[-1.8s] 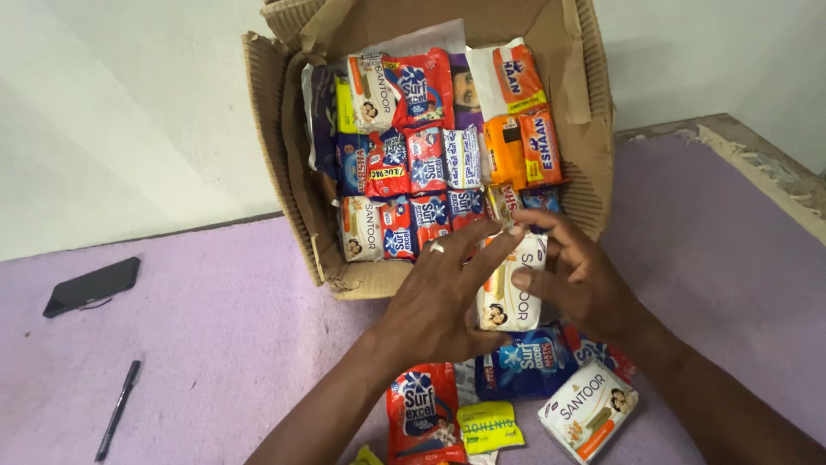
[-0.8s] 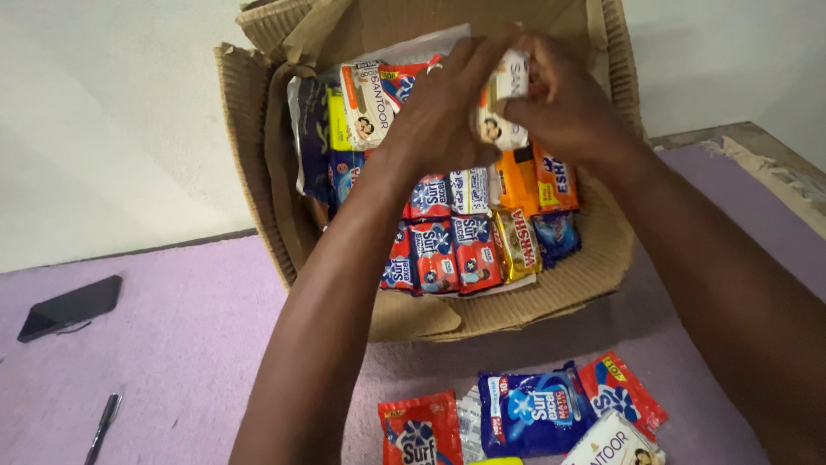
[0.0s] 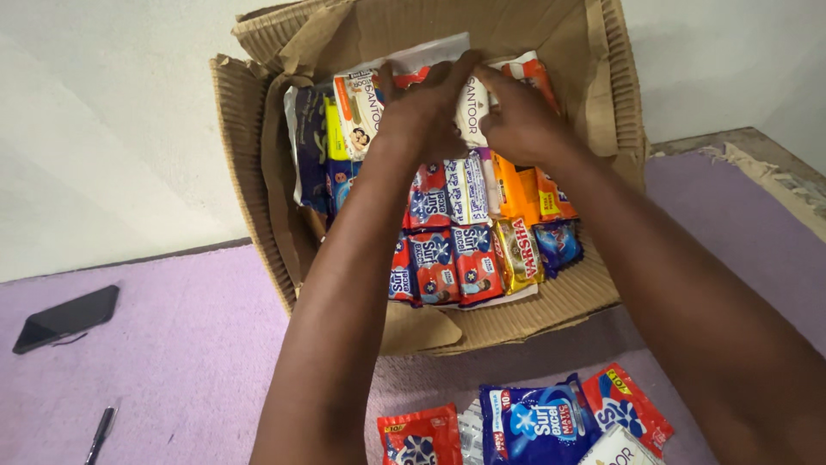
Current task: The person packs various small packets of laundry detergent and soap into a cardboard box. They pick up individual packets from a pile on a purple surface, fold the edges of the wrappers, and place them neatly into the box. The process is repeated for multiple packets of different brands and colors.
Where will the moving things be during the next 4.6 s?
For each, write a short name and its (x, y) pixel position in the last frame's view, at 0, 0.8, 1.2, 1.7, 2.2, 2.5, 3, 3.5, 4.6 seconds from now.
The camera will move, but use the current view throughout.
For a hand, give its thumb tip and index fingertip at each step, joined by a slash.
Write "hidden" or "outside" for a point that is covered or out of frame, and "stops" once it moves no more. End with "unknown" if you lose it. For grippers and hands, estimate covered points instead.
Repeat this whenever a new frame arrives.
white Santoor soap bar: (476, 111) (458, 117) (453, 116) (449, 117) (446, 112) (439, 107) (461, 108) (473, 108) (471, 105)
white Santoor soap bar: (360, 111) (360, 111) (360, 111) (360, 111) (315, 103) (315, 103) (334, 124) hidden (370, 111)
red Surf Excel sachet: (413, 79) (413, 79) (395, 89) (396, 97) (388, 101) (390, 100) (404, 99) (412, 113) (421, 109)
left hand: (459, 154)/(476, 52) (421, 134)/(439, 84) (410, 136)/(418, 113) (402, 146)/(411, 114) (388, 142)/(395, 125) (386, 141)/(397, 124) (415, 131)/(430, 114) (405, 170)/(392, 96) (377, 150)/(372, 101)
right hand: (485, 116)/(475, 59) (469, 133)/(468, 80) (452, 143)/(461, 81) (446, 141)/(459, 84) (444, 135)/(457, 79) (433, 126)/(445, 77) (446, 131)/(469, 74) (457, 137)/(481, 77) (462, 136)/(480, 75)

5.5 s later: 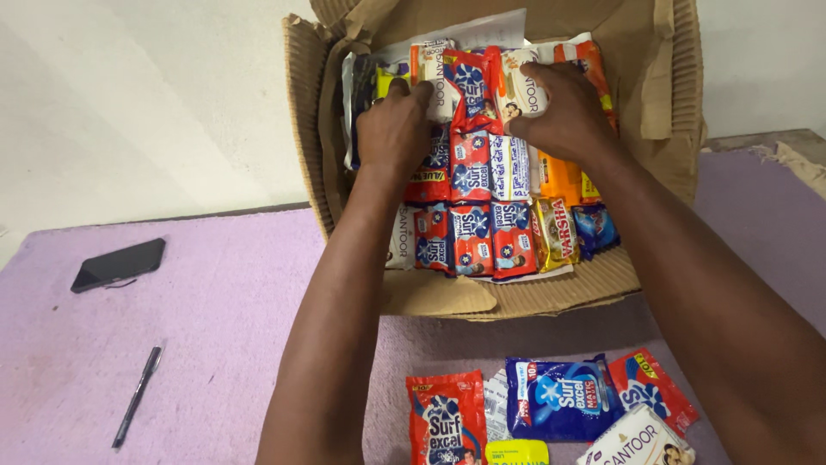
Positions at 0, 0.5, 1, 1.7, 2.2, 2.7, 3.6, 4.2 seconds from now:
blue Surf Excel Matic sachet: (563, 397) (563, 397) (563, 397) (563, 397) (563, 397) (573, 402) (539, 399) (505, 328)
left hand: (420, 119)/(427, 91) (420, 141)/(421, 115) (449, 171)/(449, 145) (500, 269)/(498, 242) (543, 370)/(548, 334) (548, 418)/(556, 373) (535, 405)/(525, 352) (512, 388)/(497, 330)
right hand: (514, 126)/(531, 67) (516, 128)/(530, 70) (511, 139)/(527, 88) (530, 257)/(540, 204) (562, 352)/(560, 309) (587, 408)/(579, 357) (567, 410)/(567, 385) (539, 351)/(539, 340)

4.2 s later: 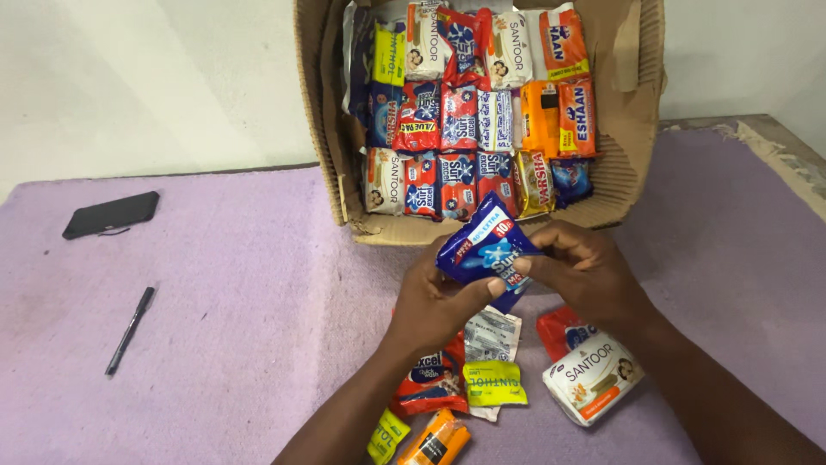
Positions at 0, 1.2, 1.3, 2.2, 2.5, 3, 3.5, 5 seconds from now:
blue Surf Excel Matic sachet: (492, 256) (508, 299) (507, 297) (498, 305) (499, 302) (497, 307) (509, 297) (512, 288)
left hand: (497, 286)/(485, 246) (503, 311)/(494, 295) (503, 309)/(498, 290) (503, 291)/(500, 285) (502, 295)/(500, 280) (505, 297)/(496, 270) (491, 286)/(490, 263) (494, 281)/(490, 279)
right hand: (521, 267)/(522, 260) (527, 305)/(516, 281) (525, 301)/(517, 282) (518, 301)/(513, 289) (513, 311)/(510, 293) (516, 302)/(540, 303) (530, 294)/(531, 270) (539, 305)/(534, 265)

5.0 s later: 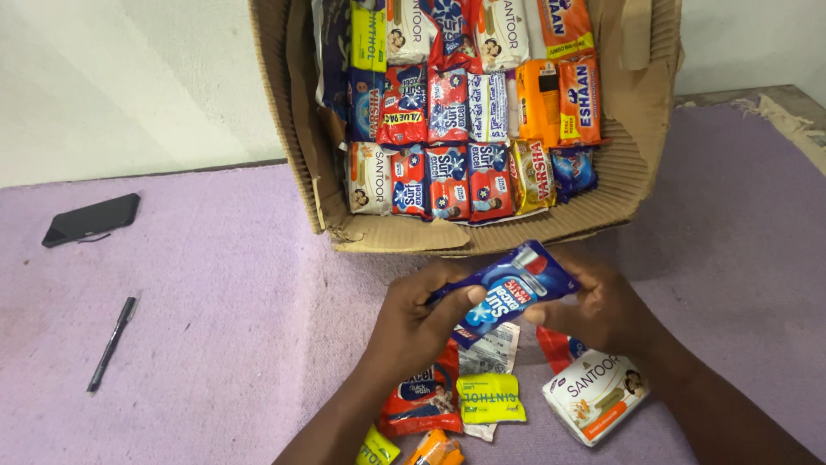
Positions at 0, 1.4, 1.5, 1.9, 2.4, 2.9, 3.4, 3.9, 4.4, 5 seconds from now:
blue Surf Excel Matic sachet: (505, 294) (500, 308) (500, 306) (506, 303) (506, 315) (514, 323) (517, 313) (531, 276) (512, 274) (500, 325)
left hand: (479, 295)/(476, 291) (497, 312)/(498, 294) (498, 312)/(495, 292) (493, 315)/(501, 296) (494, 323)/(501, 308) (496, 333)/(504, 315) (497, 313)/(487, 286) (515, 334)/(517, 309) (478, 288)/(481, 285) (495, 305)/(495, 306)
right hand: (534, 316)/(528, 270) (507, 333)/(492, 305) (509, 330)/(496, 309) (513, 320)/(499, 297) (522, 319)/(513, 293) (528, 323)/(520, 283) (532, 308)/(525, 287) (564, 269)/(559, 248) (551, 292)/(541, 267) (532, 307)/(520, 287)

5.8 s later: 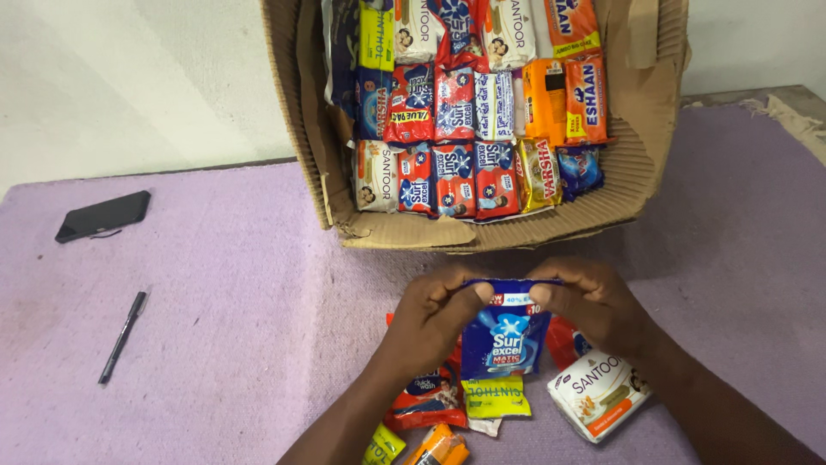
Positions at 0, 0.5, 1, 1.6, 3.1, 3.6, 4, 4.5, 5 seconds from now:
blue Surf Excel Matic sachet: (505, 329) (520, 321) (521, 315) (523, 329) (528, 287) (538, 286) (537, 291) (530, 296) (524, 306)
left hand: (486, 292)/(493, 306) (523, 341)/(524, 316) (522, 366)/(524, 306) (526, 408)/(531, 275) (524, 334)/(500, 282) (513, 314)/(491, 317) (518, 319)/(504, 329) (525, 333)/(517, 305) (526, 351)/(509, 291)
right hand: (540, 296)/(525, 297) (547, 297)/(539, 291) (561, 293)/(549, 288) (565, 304)/(549, 296) (556, 290)/(543, 254) (565, 308)/(544, 252) (543, 324)/(540, 255) (534, 308)/(548, 275) (522, 320)/(532, 273)

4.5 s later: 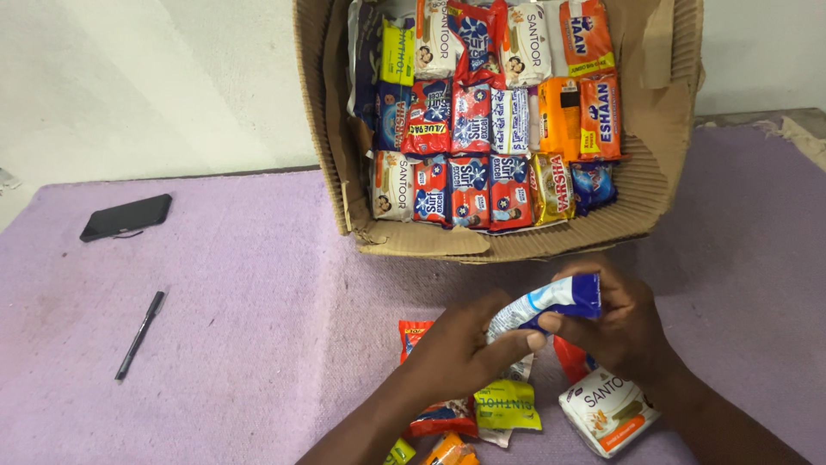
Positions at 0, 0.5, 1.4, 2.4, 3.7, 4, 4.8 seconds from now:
blue Surf Excel Matic sachet: (543, 307) (538, 317) (518, 287) (521, 304) (561, 229) (587, 180) (593, 89)
left hand: (539, 342)/(531, 316) (539, 361)/(523, 301) (505, 306)/(515, 286) (506, 305)/(516, 290) (532, 279)/(534, 262) (558, 240)/(558, 197) (557, 167)/(560, 104)
right hand: (547, 320)/(561, 287) (535, 332)/(546, 285) (523, 330)/(522, 296) (532, 317)/(525, 307) (573, 275)/(609, 208) (593, 245)/(642, 169) (603, 159)/(614, 90)

